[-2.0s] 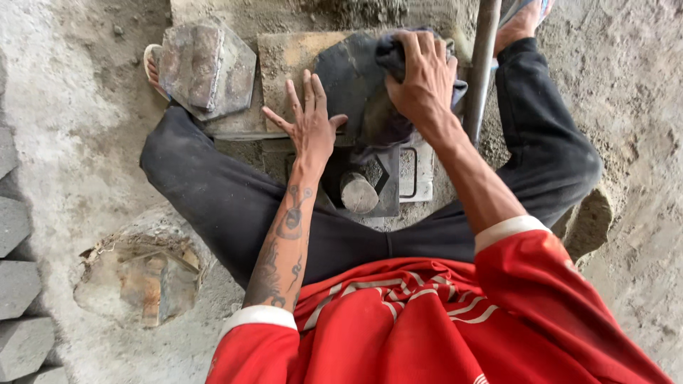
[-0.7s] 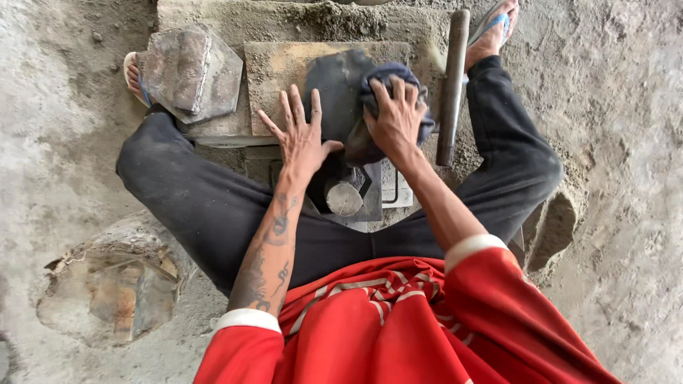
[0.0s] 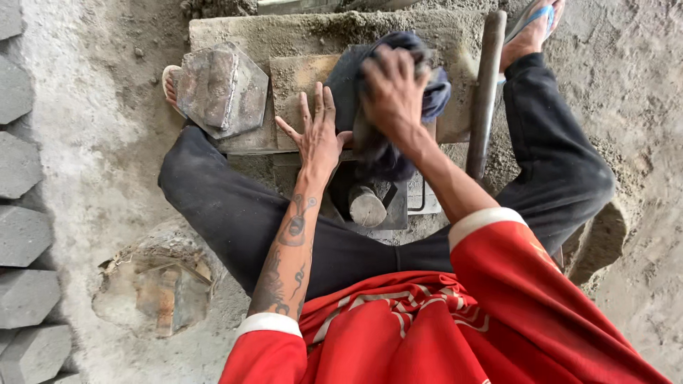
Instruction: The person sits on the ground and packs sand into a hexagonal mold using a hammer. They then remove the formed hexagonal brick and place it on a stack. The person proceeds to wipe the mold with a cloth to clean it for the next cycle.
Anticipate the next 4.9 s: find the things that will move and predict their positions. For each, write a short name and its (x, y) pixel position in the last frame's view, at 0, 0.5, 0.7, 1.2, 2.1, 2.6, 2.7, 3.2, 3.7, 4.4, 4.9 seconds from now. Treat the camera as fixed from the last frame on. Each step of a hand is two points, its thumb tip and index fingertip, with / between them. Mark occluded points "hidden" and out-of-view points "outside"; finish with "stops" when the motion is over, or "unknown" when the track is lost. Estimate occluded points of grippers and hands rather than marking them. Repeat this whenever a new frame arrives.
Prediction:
dark blue cloth rag: (403, 105) (386, 90) (373, 99) (405, 98) (395, 96) (410, 131) (407, 156) (398, 145) (401, 122) (403, 121) (403, 112)
left hand: (352, 138)/(328, 92) (345, 140)/(326, 93) (338, 140)/(324, 94) (355, 140)/(325, 93) (348, 140)/(327, 92) (352, 141)/(327, 96) (357, 141)/(327, 95) (364, 144)/(328, 93) (347, 128)/(333, 87) stops
right hand: (365, 94)/(366, 68) (350, 96)/(342, 72) (342, 108)/(333, 80) (379, 106)/(378, 74) (360, 96)/(366, 65) (374, 143)/(372, 111) (381, 177)/(375, 148) (411, 119)/(406, 101) (367, 126)/(372, 89) (366, 139)/(378, 93) (359, 118)/(364, 80)

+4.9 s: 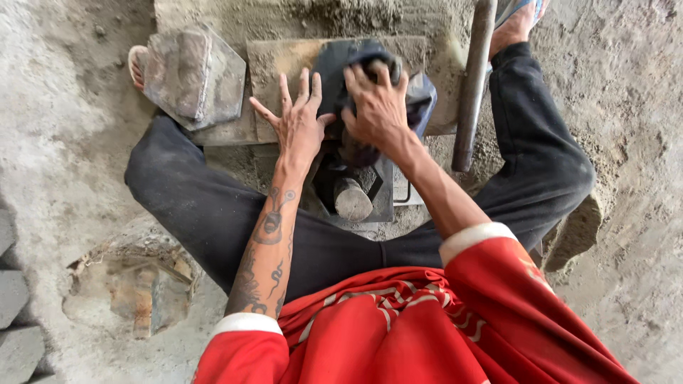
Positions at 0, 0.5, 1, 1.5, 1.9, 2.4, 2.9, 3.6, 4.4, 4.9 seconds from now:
dark blue cloth rag: (391, 105) (382, 99) (383, 101) (388, 168) (369, 162) (354, 167) (378, 154) (390, 112) (396, 112) (397, 108)
dark hexagonal mold plate: (348, 81) (348, 81) (348, 81) (348, 81) (344, 93) (337, 93) (336, 90) stops
left hand: (331, 119)/(316, 77) (330, 121)/(316, 79) (331, 122)/(318, 81) (337, 115)/(316, 80) (304, 105)/(311, 124) (309, 101)/(298, 91) (349, 128)/(305, 88) (340, 133)/(319, 79) (336, 139)/(320, 82) (332, 138)/(320, 81)
right hand: (344, 110)/(349, 70) (345, 92)/(349, 57) (342, 97)/(350, 57) (407, 167)/(409, 143) (392, 138)/(379, 124) (378, 146)/(367, 128) (381, 155)/(387, 121) (365, 93)/(373, 60) (364, 102)/(365, 67) (349, 108)/(346, 75)

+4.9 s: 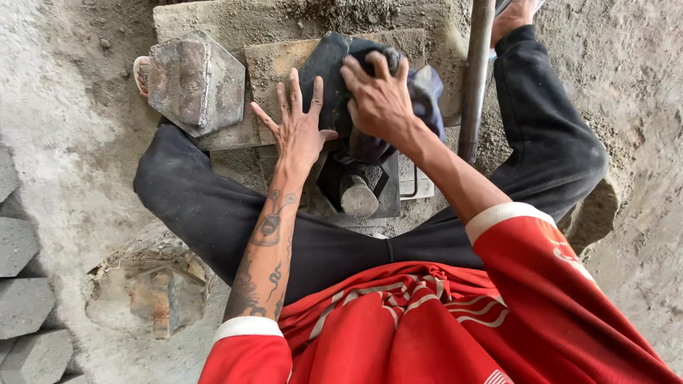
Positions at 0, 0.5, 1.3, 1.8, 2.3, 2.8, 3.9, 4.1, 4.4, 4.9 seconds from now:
dark blue cloth rag: (397, 105) (388, 104) (381, 106) (378, 156) (380, 113) (373, 125) (366, 77) (358, 84) (360, 153) (502, 169)
left hand: (334, 137)/(318, 81) (325, 133)/(318, 80) (309, 133)/(316, 80) (318, 135)/(313, 86) (293, 131)/(299, 82) (311, 141)/(286, 82) (298, 141)/(275, 87) (283, 135)/(298, 86) (316, 140)/(283, 88) (433, 159)/(454, 154)
right hand: (349, 107)/(345, 73) (341, 91)/(341, 54) (335, 103)/(335, 66) (352, 177)/(337, 164) (336, 133)/(336, 101) (367, 107)/(369, 79) (314, 106)/(323, 59) (332, 118)/(313, 93) (372, 193)/(355, 188) (574, 213)/(555, 156)

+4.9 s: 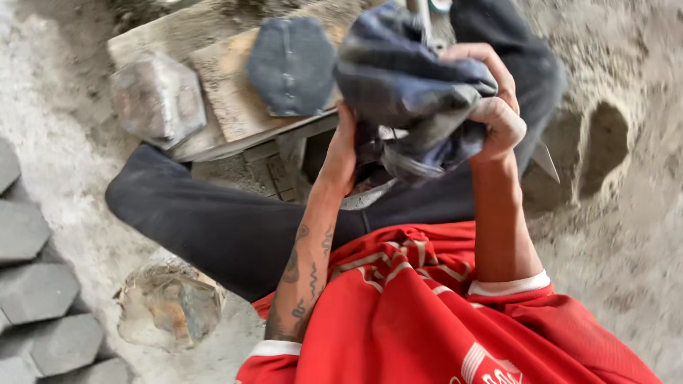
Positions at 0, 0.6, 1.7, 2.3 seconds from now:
dark blue cloth rag: (411, 96) (571, 235) hidden hidden
left hand: (345, 106)/(383, 100) (556, 229)/(563, 218) (610, 129)/(627, 123) (272, 131)/(232, 64)
right hand: (472, 114)/(447, 63) (614, 229)/(608, 226) (597, 142)/(591, 135) (299, 137)/(292, 63)

